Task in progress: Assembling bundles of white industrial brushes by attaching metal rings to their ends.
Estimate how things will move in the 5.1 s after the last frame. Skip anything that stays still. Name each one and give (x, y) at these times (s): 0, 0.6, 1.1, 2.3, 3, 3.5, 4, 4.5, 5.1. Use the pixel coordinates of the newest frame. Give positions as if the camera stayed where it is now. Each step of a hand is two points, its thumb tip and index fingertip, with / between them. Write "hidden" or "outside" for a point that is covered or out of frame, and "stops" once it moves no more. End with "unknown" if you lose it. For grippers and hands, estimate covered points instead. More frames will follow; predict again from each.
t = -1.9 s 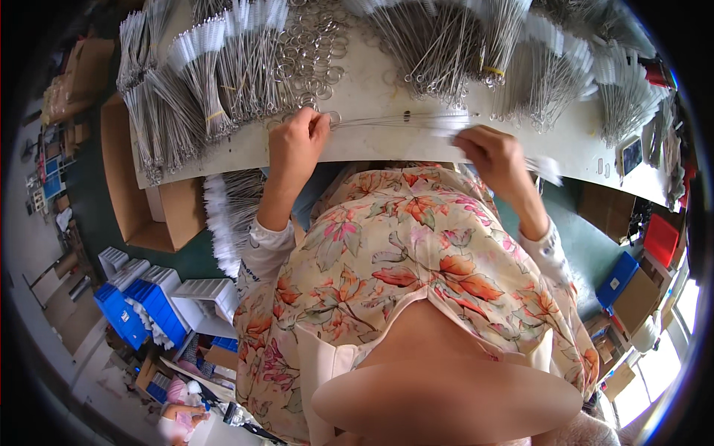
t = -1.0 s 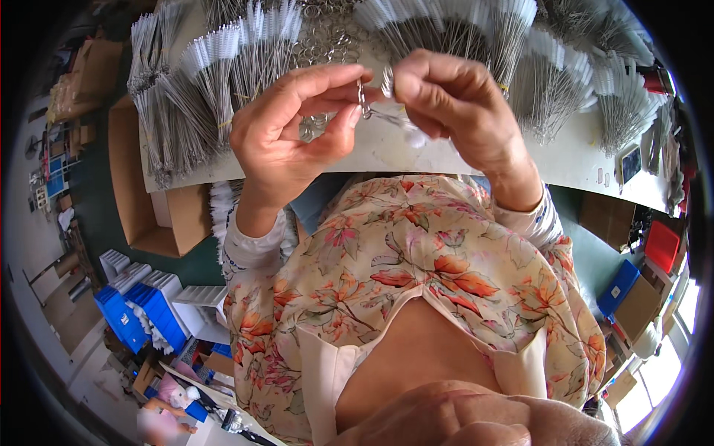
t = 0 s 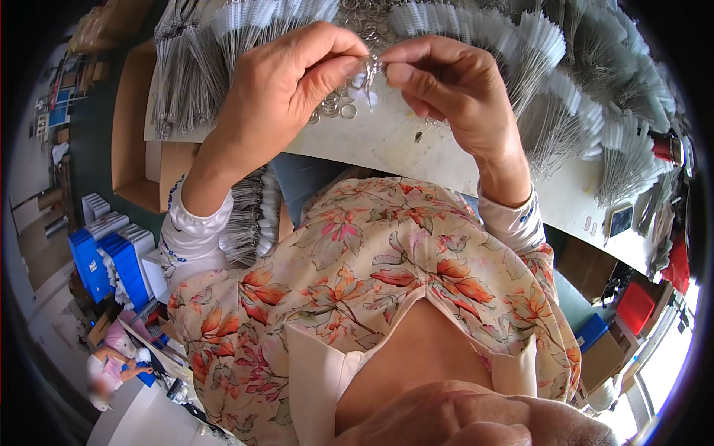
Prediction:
ringed bunch of white wire brushes: (366, 85) (290, 110) (240, 183) hidden hidden hidden hidden hidden hidden
bunch of white wire brushes: (374, 80) (293, 108) hidden hidden hidden hidden hidden hidden hidden
bunch of white wire brushes: hidden hidden hidden hidden hidden hidden hidden outside (412, 126)
metal ring: (371, 64) (291, 68) hidden hidden hidden hidden hidden hidden hidden
left hand: (359, 56)/(359, 47) (262, 63)/(288, 62) (237, 194)/(239, 191) outside outside outside unknown
right hand: (394, 73)/(382, 67) (323, 102)/(317, 94) (352, 149)/(349, 151) (572, 10)/(559, 5) unknown

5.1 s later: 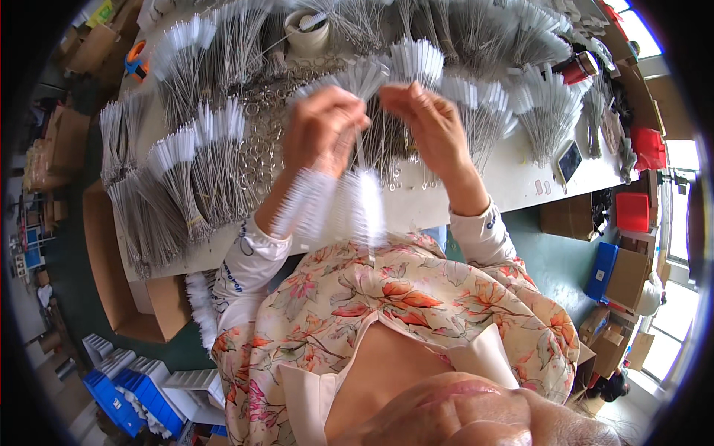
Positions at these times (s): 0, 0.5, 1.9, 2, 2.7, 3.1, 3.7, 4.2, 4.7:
bunch of white wire brushes: (335, 173) (490, 165) (387, 183) (387, 183) (305, 186) (351, 190) (343, 202) stops
metal ring: hidden hidden (311, 196) (311, 196) (288, 174) (289, 189) (290, 207) hidden hidden
left hand: (370, 119)/(369, 109) (366, 212)/(368, 195) (298, 204)/(298, 182) (298, 206)/(298, 183) (278, 186)/(279, 160) (237, 159)/(227, 164) (222, 142)/(217, 148) (158, 211)/(156, 213) (139, 207)/(139, 207)
right hand: (415, 87)/(390, 87) (442, 187)/(440, 185) (321, 223)/(315, 216) (321, 223)/(315, 217) (298, 193)/(298, 188) (301, 186)/(299, 180) (417, 44)/(407, 36) (459, 103)/(461, 101) (480, 94)/(485, 95)

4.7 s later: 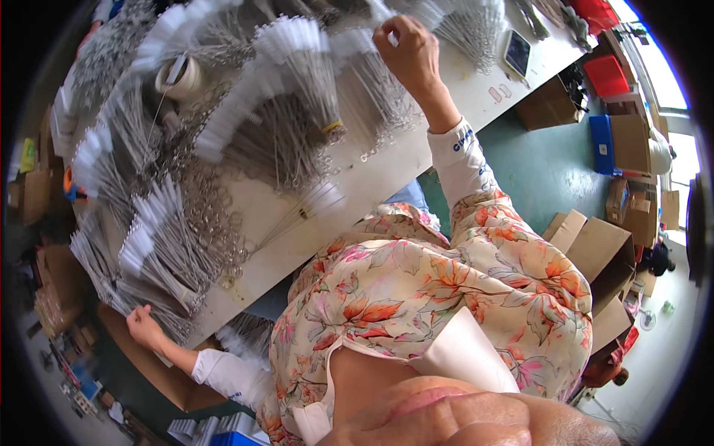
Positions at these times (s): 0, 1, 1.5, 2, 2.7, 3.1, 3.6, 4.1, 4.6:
bunch of white wire brushes: (296, 217) (296, 217) (296, 217) (296, 217) (296, 217) (264, 231) (264, 224) (254, 229) (236, 226)
bunch of white wire brushes: (385, 17) (254, 82) (277, 215) (262, 222) (385, 174) (298, 208) (272, 223) (229, 232) (229, 227)
metal ring: hidden hidden hidden hidden (250, 240) (230, 250) (229, 232) (203, 243) (207, 237)
left hand: (137, 308)/(138, 307) (234, 179)/(221, 154) (281, 199)/(261, 191) (270, 242)/(251, 220) (253, 235)/(247, 236) (228, 242)/(229, 233) (240, 229)/(225, 211) (210, 230)/(191, 217) (205, 228)/(210, 215)
right hand: (379, 33)/(386, 30) (264, 106)/(238, 98) (249, 134)/(238, 148) (262, 225)/(268, 228) (346, 197)/(344, 192) (267, 236)/(264, 233) (264, 216)/(268, 227) (231, 229)/(230, 224) (236, 216)/(231, 213)

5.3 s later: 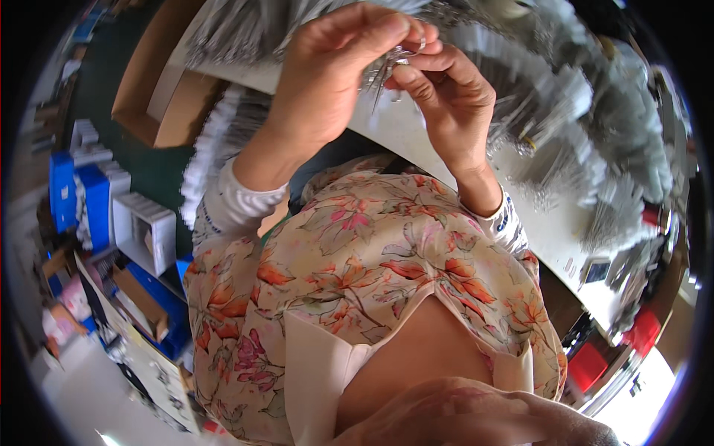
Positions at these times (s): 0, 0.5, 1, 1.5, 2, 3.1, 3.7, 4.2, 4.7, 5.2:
bunch of white wire brushes: (385, 69) (222, 159) hidden hidden hidden hidden hidden hidden hidden hidden
left hand: (387, 25)/(415, 30) (288, 137)/(288, 135) (289, 131)/(294, 123) outside outside outside unknown
right hand: (399, 73)/(404, 63) (376, 127)/(374, 123) (382, 109)/(381, 104) (563, 55)/(559, 49) outside (583, 53)/(584, 54) (573, 47)/(583, 51) (604, 63)/(605, 71) (641, 121)/(639, 119) (640, 122)/(641, 128)

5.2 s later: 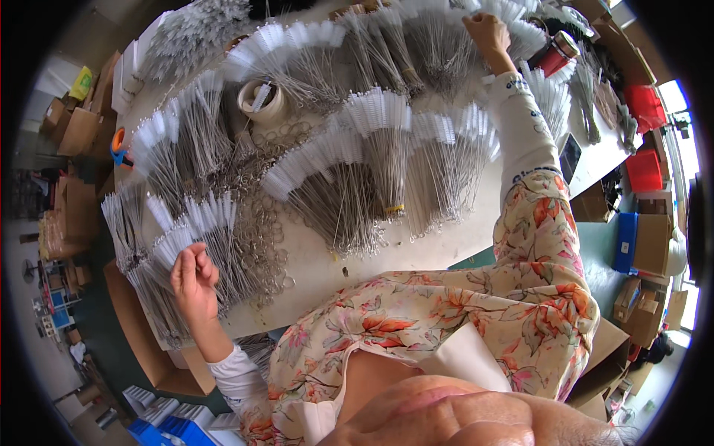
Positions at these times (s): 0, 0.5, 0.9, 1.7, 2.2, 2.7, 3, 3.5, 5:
bunch of white wire brushes: (176, 236) (317, 127) (376, 234) (454, 217) (326, 246) (361, 250) (310, 256) (296, 257) (302, 260)
metal ring: hidden hidden hidden hidden (286, 232) (296, 251) (291, 252) (291, 251) (298, 253)
left hand: (183, 250)/(199, 243) (310, 191)/(301, 163) (364, 251)/(356, 250) (304, 263)/(296, 257) (265, 264)/(272, 261) (274, 289)/(263, 276) (274, 292)/(263, 279) (269, 291)/(264, 274) (280, 289)/(274, 274)
right hand: (467, 19)/(475, 19) (308, 176)/(284, 159) (367, 188)/(347, 194) (392, 262)/(393, 261) (309, 275)/(305, 269) (300, 295)/(293, 296) (292, 296)/(285, 293) (279, 278)/(287, 283) (293, 286)/(295, 283)

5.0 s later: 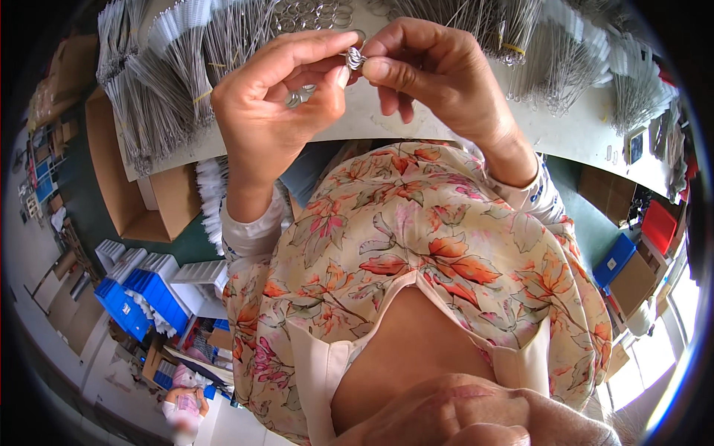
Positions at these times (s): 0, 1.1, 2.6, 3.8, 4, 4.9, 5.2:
bunch of white wire brushes: (361, 61) (422, 106) stops
bunch of white wire brushes: hidden hidden (108, 35) (382, 43) (459, 65) (564, 127) (484, 116)
metal ring: (349, 58) hidden (341, 93) stops
left hand: (336, 67)/(343, 34) (244, 12)/(239, 11) (123, 46)/(126, 38) (454, 1)/outside (468, 59)/(485, 43) (346, 71)/(334, 62) (335, 92)/(328, 96)
right hand: (369, 64)/(366, 67) outside (618, 48)/(611, 42) (493, 21)/outside outside (521, 112)/(520, 109) (430, 109)/(425, 102)

